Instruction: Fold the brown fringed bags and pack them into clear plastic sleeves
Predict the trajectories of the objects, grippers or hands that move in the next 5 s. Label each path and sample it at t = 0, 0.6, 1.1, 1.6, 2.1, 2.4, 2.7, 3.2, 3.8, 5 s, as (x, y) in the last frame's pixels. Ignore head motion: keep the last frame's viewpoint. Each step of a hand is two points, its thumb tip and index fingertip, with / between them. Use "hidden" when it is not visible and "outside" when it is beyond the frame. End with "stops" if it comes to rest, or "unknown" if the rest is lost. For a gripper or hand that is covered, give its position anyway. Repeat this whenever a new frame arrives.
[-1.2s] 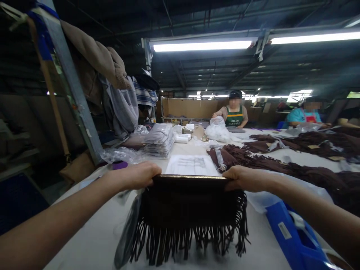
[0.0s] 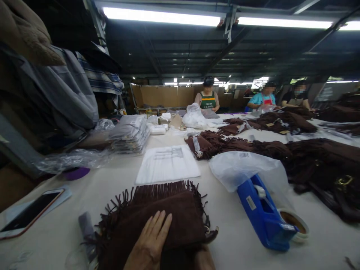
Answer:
brown fringed bag: (155, 229) (152, 238) (145, 239) (161, 232) (157, 238) (155, 237) (154, 232) (149, 234) (156, 233) (157, 231)
left hand: (151, 243)/(171, 220) (155, 258)/(173, 234) (149, 266)/(164, 241) (148, 269)/(154, 245) outside outside (94, 261)/(114, 263) (103, 237)/(117, 232) (92, 256)/(94, 235) outside/(45, 264)

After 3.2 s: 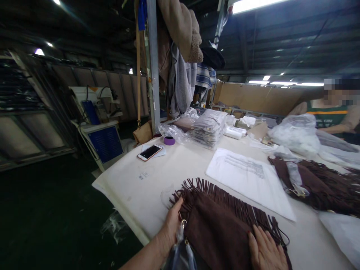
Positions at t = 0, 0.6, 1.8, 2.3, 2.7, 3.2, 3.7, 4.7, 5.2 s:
brown fringed bag: (225, 234) (223, 236) (225, 235) (225, 238) (224, 234) (234, 243) (234, 253) (235, 241) (242, 212)
left hand: (187, 200)/(195, 205) (184, 209)/(183, 194) (151, 188)/(156, 187) (179, 220)/(182, 234) (187, 195)/(199, 199) (220, 246)/(216, 211) outside/(220, 213) (203, 193)/(198, 198) (223, 186)/(228, 198)

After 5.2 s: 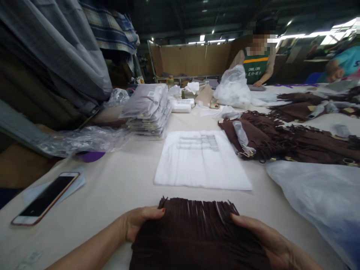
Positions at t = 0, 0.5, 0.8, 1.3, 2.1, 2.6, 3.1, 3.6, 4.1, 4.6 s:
brown fringed bag: (197, 244) (193, 258) outside outside outside outside outside outside outside outside
left hand: (164, 214)/(180, 220) (180, 248)/(194, 242) outside outside outside/(159, 252) outside outside outside outside (159, 262)/(157, 258)
right hand: (231, 220)/(224, 236) (216, 248)/(195, 236) outside outside outside/(273, 263) outside outside outside outside outside

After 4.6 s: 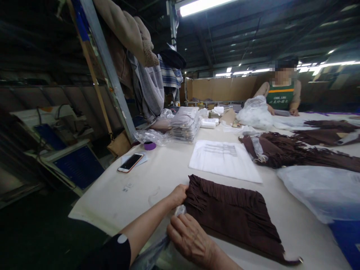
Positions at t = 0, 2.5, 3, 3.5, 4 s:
small clear plastic bag: hidden hidden (317, 233) (258, 257) (217, 244)
right hand: (172, 236)/(168, 234) (329, 198)/(321, 202) outside outside/(281, 264) (245, 259)/(246, 261)

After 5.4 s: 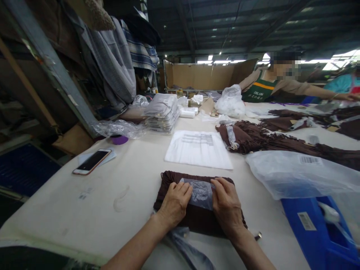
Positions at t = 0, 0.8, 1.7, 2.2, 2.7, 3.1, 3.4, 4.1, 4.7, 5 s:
left hand: (185, 194)/(193, 186) (178, 199)/(188, 188) unknown
right hand: (213, 188)/(208, 179) (209, 193)/(205, 177) (246, 184)/(240, 176) unknown

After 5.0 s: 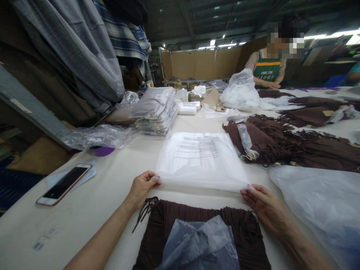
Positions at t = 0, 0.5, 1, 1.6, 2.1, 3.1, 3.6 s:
brown fringed bag: (202, 241) (202, 241) (195, 255) (202, 264) (194, 267) (204, 260) (210, 254)
large clear printed plastic sleeve: (200, 160) (200, 173) (200, 184) (206, 197) (202, 204) (214, 250) (222, 263)
left hand: (161, 178)/(156, 178) (151, 197)/(152, 199) (149, 208)/(150, 211) (148, 217)/(152, 218) (145, 228)/(148, 232) (151, 223)/(151, 228) (148, 223)/(149, 234)
right hand: (246, 189)/(251, 189) (252, 208)/(253, 219) (265, 226)/(264, 233) (278, 251)/(274, 256) outside/(274, 265) unknown

